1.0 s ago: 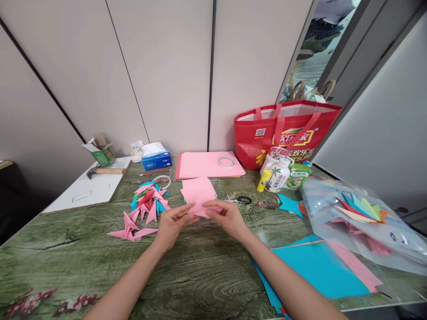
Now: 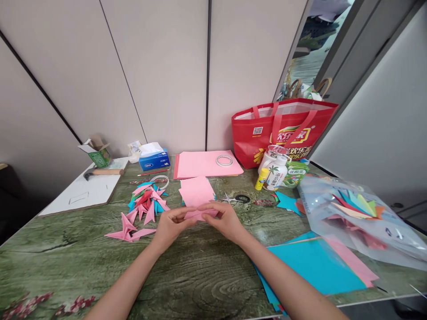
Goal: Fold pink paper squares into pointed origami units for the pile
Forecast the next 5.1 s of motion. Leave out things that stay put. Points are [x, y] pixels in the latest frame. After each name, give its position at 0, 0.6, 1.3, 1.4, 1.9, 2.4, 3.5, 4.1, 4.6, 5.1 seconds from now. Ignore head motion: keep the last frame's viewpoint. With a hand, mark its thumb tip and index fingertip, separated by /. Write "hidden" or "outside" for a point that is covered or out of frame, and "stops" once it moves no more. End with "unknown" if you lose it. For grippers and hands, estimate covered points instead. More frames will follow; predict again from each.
folded pink origami paper: [199, 214] [199, 215] [200, 212] [200, 212] [198, 209] [199, 216] [193, 223] [191, 221] [192, 223] [192, 230]
left hand: [196, 222]/[197, 210] [198, 221]/[198, 206] [197, 222]/[197, 206] [196, 222]/[196, 206] [193, 219]/[192, 200] [194, 216]/[187, 195] [194, 213]/[196, 216] [195, 215]/[195, 219] [199, 219]/[199, 224] [198, 218]/[189, 237]
right hand: [204, 216]/[198, 211] [203, 218]/[197, 214] [200, 222]/[202, 206] [201, 222]/[203, 205] [204, 222]/[203, 199] [202, 216]/[203, 210] [201, 217]/[203, 218] [199, 214]/[196, 216] [200, 215]/[193, 213] [197, 222]/[192, 220]

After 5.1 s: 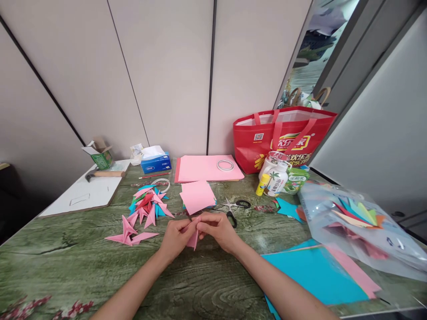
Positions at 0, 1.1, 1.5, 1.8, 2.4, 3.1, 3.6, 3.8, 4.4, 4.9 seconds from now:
folded pink origami paper: [193, 234] [194, 229] [198, 227] [199, 229] [200, 229] [201, 229] stops
left hand: [200, 221]/[190, 241] [202, 223]/[204, 227] [200, 220]/[204, 229] [201, 221]/[206, 230] [202, 227]/[206, 234] [202, 226]/[207, 234] [205, 234]/[209, 238] [206, 234]/[208, 240] [208, 238]/[209, 245] [211, 235]/[211, 241]
right hand: [199, 226]/[194, 224] [202, 220]/[201, 214] [204, 220]/[202, 212] [203, 222]/[202, 213] [203, 221]/[203, 215] [203, 220]/[203, 215] [200, 224]/[200, 218] [200, 223]/[200, 218] [203, 215]/[203, 220] [204, 212]/[205, 226]

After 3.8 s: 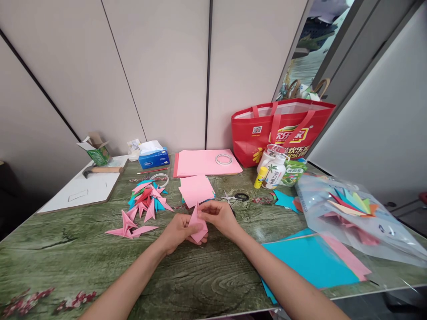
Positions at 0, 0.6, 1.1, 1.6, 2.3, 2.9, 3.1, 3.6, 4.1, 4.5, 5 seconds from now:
folded pink origami paper: [198, 225] [200, 226] [201, 225] [201, 227] [203, 233] [205, 234] [204, 230] [200, 215] [195, 209] [197, 210] [199, 203]
left hand: [204, 227]/[207, 232] [207, 230]/[208, 237] [209, 227]/[209, 233] [210, 229]/[210, 236] [211, 233]/[213, 239] [213, 236]/[215, 242] [212, 232]/[213, 237] [198, 212]/[200, 219] [196, 211]/[194, 218] [198, 213]/[196, 219] [193, 209]/[189, 203]
right hand: [198, 216]/[199, 211] [201, 208]/[201, 213] [202, 206]/[204, 219] [201, 207]/[204, 216] [196, 211]/[206, 220] [200, 206]/[209, 220] [203, 203]/[206, 219] [202, 205]/[202, 212] [199, 210]/[201, 204] [199, 215]/[201, 203] [204, 207]/[207, 197]

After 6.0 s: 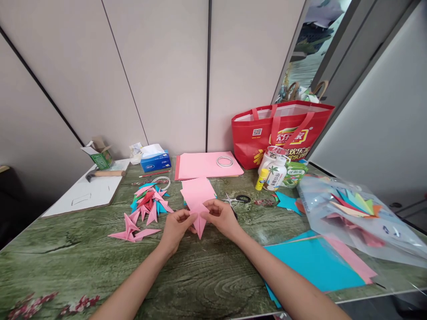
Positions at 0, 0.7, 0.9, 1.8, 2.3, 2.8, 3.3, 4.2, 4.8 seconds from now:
folded pink origami paper: [199, 219] [200, 220] [199, 219] [197, 214] [198, 217] [199, 219] [197, 217] [196, 209] [197, 210]
left hand: [199, 216]/[197, 221] [199, 216]/[196, 223] [204, 220]/[205, 222] [206, 225]/[206, 223] [200, 218]/[193, 212] [197, 217]/[196, 213] [194, 215]/[196, 214] [197, 216]/[194, 212] [194, 214]/[193, 206]

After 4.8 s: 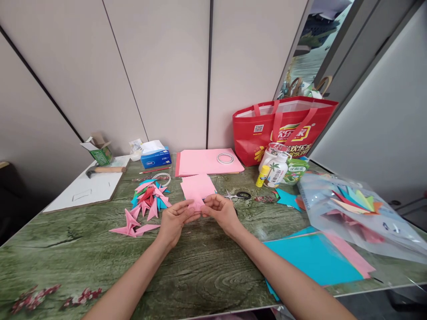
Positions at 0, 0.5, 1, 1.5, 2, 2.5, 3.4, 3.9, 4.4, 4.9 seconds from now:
folded pink origami paper: [197, 205] [197, 205] [199, 205] [199, 206] [197, 205] [193, 210] [192, 214] [195, 218] [196, 217] [198, 215]
left hand: [195, 210]/[193, 201] [196, 210]/[196, 207] [194, 205]/[196, 211] [202, 214]/[202, 216] [200, 213]/[201, 215] [197, 209]/[196, 210] [194, 211]/[194, 210] [198, 216]/[198, 213] [198, 215]/[198, 211] [200, 213]/[197, 217]
right hand: [203, 209]/[206, 204] [201, 213]/[202, 208] [203, 212]/[204, 205] [200, 217]/[200, 210] [202, 214]/[203, 210] [202, 213]/[202, 210] [202, 215]/[201, 212] [202, 212]/[203, 220] [201, 215]/[202, 219] [202, 211]/[199, 218]

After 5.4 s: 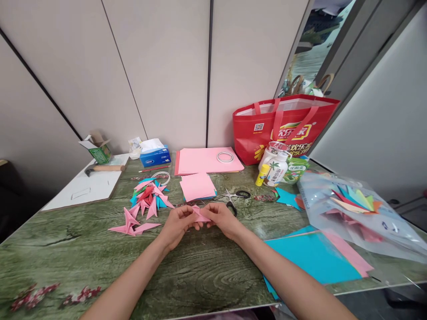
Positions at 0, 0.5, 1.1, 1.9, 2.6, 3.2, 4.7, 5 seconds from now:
left hand: [201, 216]/[201, 215] [198, 209]/[197, 213] [197, 209]/[196, 210] [196, 205]/[199, 217] [197, 208]/[198, 219] [199, 211]/[201, 219] stops
right hand: [200, 211]/[202, 217] [199, 212]/[201, 217] [198, 212]/[198, 209] [200, 210]/[200, 210] [200, 209]/[201, 209] [201, 207]/[201, 209] [200, 213]/[201, 213] [200, 213]/[200, 215]

